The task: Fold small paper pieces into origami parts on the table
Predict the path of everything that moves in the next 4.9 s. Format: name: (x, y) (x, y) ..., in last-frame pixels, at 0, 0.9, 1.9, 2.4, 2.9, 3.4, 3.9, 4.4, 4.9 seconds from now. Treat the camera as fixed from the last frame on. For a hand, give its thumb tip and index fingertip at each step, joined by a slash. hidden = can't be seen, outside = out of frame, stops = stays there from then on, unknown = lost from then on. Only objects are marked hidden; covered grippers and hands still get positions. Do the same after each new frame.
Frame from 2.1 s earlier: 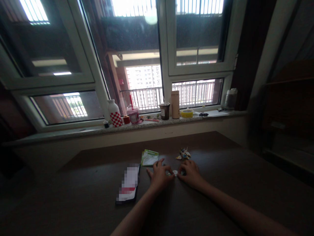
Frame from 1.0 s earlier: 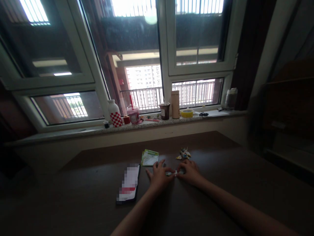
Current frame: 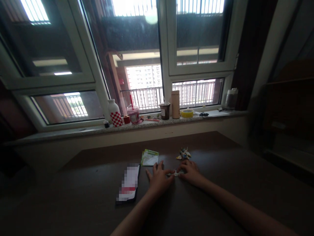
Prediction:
right hand: (178, 175)/(177, 172) (180, 175)/(178, 171) (178, 175)/(179, 177) (180, 172)/(175, 171) (178, 174)/(174, 169) (179, 172)/(174, 168) (181, 170)/(176, 166) (183, 168)/(179, 164) (182, 171)/(176, 164)

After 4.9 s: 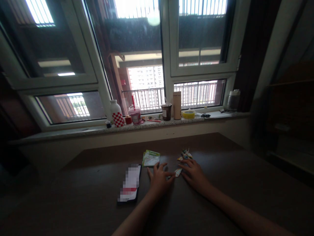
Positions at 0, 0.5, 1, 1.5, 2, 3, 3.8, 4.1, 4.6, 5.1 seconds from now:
right hand: (183, 172)/(178, 165) (178, 177)/(176, 177) (179, 177)/(176, 178) (178, 174)/(178, 175) (178, 174)/(179, 175) (178, 174)/(180, 174) (178, 174)/(180, 174) (178, 174)/(180, 174) (178, 175)/(180, 173) (180, 175)/(179, 174)

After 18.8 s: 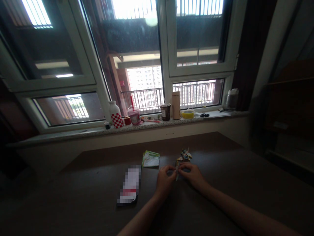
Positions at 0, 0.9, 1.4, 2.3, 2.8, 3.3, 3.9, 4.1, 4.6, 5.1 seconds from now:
left hand: (176, 171)/(176, 170) (174, 170)/(174, 170) (174, 174)/(176, 174) (175, 175)/(176, 173) (176, 176)/(176, 173) (179, 182)/(176, 173) (175, 176)/(175, 173) stops
right hand: (178, 170)/(178, 171) (179, 172)/(180, 172) (180, 174)/(179, 171) (179, 173)/(177, 172) (179, 174)/(177, 175) (179, 174)/(178, 174) (178, 178)/(178, 175) stops

